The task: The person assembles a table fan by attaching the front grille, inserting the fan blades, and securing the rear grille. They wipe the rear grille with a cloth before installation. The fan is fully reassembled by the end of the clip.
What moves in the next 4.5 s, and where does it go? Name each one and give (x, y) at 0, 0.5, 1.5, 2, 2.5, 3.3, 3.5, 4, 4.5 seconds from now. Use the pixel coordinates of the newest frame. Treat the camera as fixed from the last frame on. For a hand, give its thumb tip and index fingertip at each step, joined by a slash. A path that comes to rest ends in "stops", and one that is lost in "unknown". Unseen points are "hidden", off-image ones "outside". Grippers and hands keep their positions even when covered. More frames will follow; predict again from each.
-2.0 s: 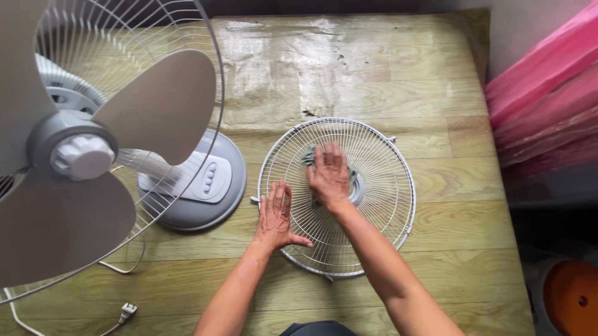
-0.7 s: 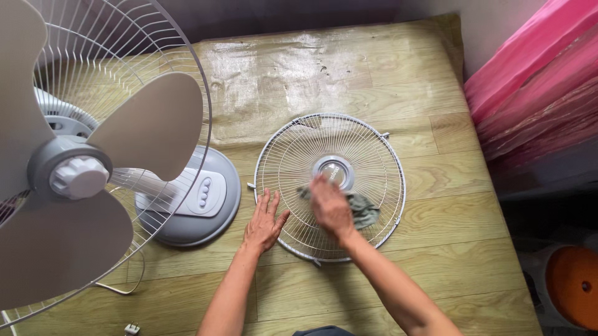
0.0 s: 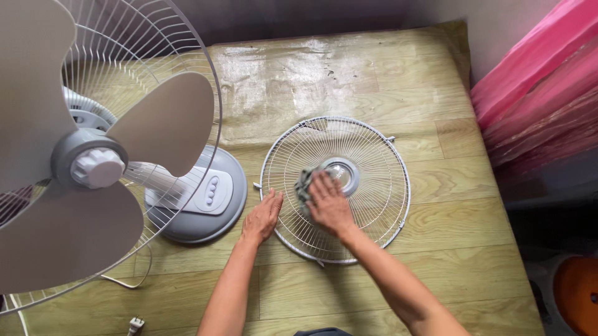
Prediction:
gray-green cloth: (307, 185) (318, 208) (355, 202) (361, 178) (367, 182) (323, 127) (328, 160) (281, 159) (330, 180)
left hand: (279, 199)/(280, 189) (289, 200)/(274, 188) (335, 221)/(310, 180) (336, 227)/(309, 178) (335, 229)/(309, 180) (336, 228)/(308, 179) (335, 228)/(308, 180) (335, 229)/(303, 183) (334, 231)/(297, 183)
right hand: (303, 204)/(307, 180) (328, 222)/(320, 205) (362, 208)/(372, 188) (362, 148)/(373, 135) (362, 177)/(376, 175) (322, 133)/(325, 117) (331, 164)/(329, 148) (274, 155)/(271, 142) (338, 192)/(326, 174)

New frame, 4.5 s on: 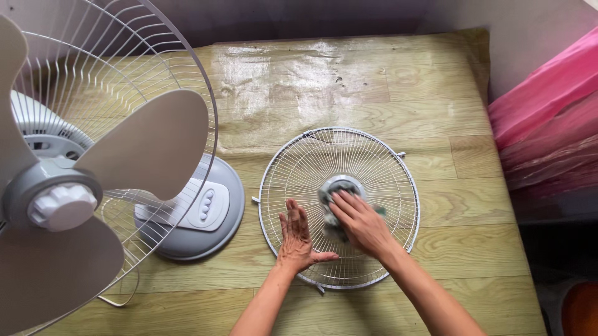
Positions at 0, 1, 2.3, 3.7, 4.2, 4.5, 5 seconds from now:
round white wire fan grille: (339, 205) (339, 202) (342, 200) (351, 207) (319, 228) (330, 243) (374, 312)
gray-green cloth: (335, 207) (347, 215) (317, 153) (441, 231) (262, 266) (291, 261) (355, 188)
left hand: (335, 261)/(299, 209) (335, 260)/(307, 206) (336, 256)/(312, 200) (342, 237)/(312, 187) (257, 213)/(250, 167) (266, 226)/(256, 195) (286, 283)/(285, 241)
right hand: (343, 221)/(331, 201) (342, 220)/(348, 190) (312, 147)/(311, 129) (458, 201)/(440, 210) (255, 274)/(271, 272) (280, 268)/(291, 247) (331, 204)/(357, 170)

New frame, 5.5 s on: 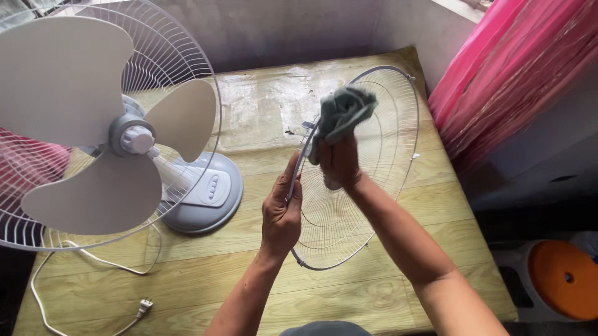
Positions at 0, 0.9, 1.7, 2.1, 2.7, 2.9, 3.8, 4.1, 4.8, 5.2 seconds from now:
round white wire fan grille: (355, 170) (347, 167) (306, 137) (298, 139) (365, 186) (361, 168) (312, 170) (307, 172) (235, 133) (166, 124)
gray-green cloth: (343, 114) (314, 120) (348, 80) (325, 200) (417, 147) (417, 118) (354, 98) (356, 199) (367, 191) (367, 191)
left hand: (298, 183)/(294, 155) (278, 195)/(267, 174) (242, 175)/(224, 151) (251, 170)/(233, 150) (344, 178)/(326, 157) (335, 166)/(323, 180) (272, 159)/(276, 156) (253, 168)/(256, 163) (23, 179)/(9, 156) (54, 195)/outside
right hand: (321, 141)/(325, 122) (294, 148)/(290, 130) (352, 110)/(335, 96) (329, 219)/(316, 216) (378, 129)/(385, 136) (384, 99)/(387, 103) (333, 120)/(332, 102) (339, 188)/(349, 183) (326, 82)/(322, 104) (270, 70)/(252, 73)

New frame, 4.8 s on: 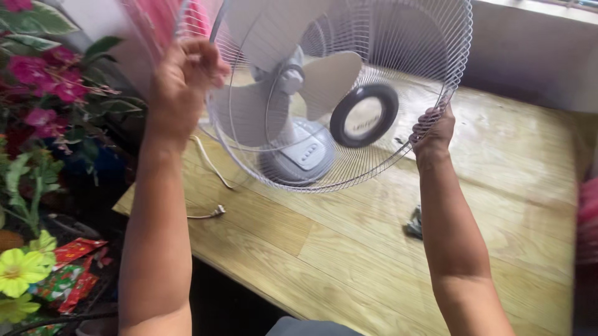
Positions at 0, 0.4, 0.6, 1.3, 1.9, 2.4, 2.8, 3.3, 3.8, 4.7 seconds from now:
round white wire fan grille: (344, 98) (300, 70) (297, 68) (294, 70) (284, 74) (279, 74) (280, 70) (274, 77) (275, 76) (275, 71)
left hand: (222, 49)/(218, 38) (221, 77)/(158, 25) (224, 76)/(169, 27) (232, 75)/(182, 25) (208, 90)/(151, 85) (208, 91)/(169, 81) (231, 101)/(168, 90) (230, 100)/(173, 89) (225, 99)/(173, 87) (224, 107)/(169, 94)
right hand: (451, 97)/(436, 116) (401, 62)/(384, 64) (391, 64)/(379, 66) (375, 80)/(370, 82) (384, 46)/(382, 41) (375, 41)/(367, 34) (382, 89)/(369, 95) (358, 102)/(342, 120) (357, 101)/(353, 105) (370, 87)/(378, 83)

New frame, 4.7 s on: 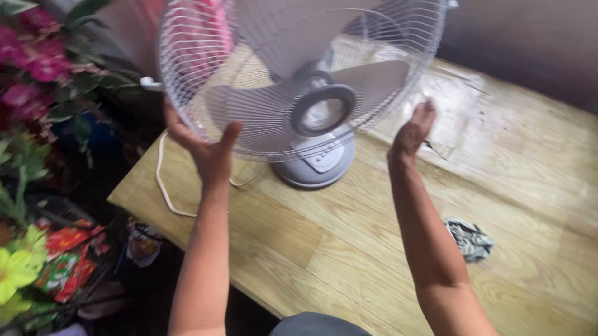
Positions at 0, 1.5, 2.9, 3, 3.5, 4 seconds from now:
round white wire fan grille: (306, 79) (285, 90) (305, 82) (305, 82) (294, 80) (302, 79)
left hand: (238, 127)/(167, 104) (187, 108)/(186, 95) outside outside outside outside
right hand: (424, 99)/(432, 90) (201, 65)/(213, 11) (461, 49)/(459, 36) (461, 49)/(456, 40) (451, 56)/(449, 48) (452, 59)/(468, 34)

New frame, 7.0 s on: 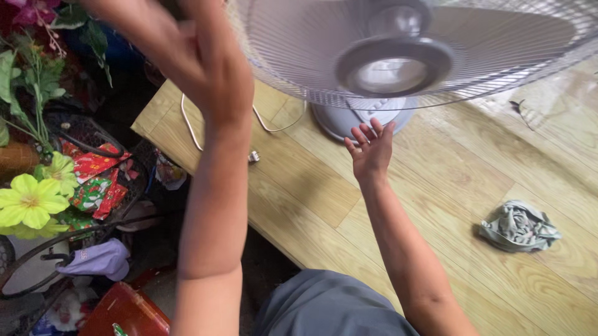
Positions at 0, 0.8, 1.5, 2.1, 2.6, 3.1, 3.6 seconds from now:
round white wire fan grille: (392, 51) (412, 55) (419, 13) (421, 13) (422, 14) (392, 26) (417, 47)
left hand: (185, 21)/outside (283, 72)/(229, 29) (236, 40)/outside (193, 14)/outside (203, 23)/(252, 11) (178, 12)/outside (263, 114)/(276, 93)
right hand: (397, 124)/(374, 118) (368, 101)/(334, 93) (284, 86)/(272, 78) outside outside outside outside

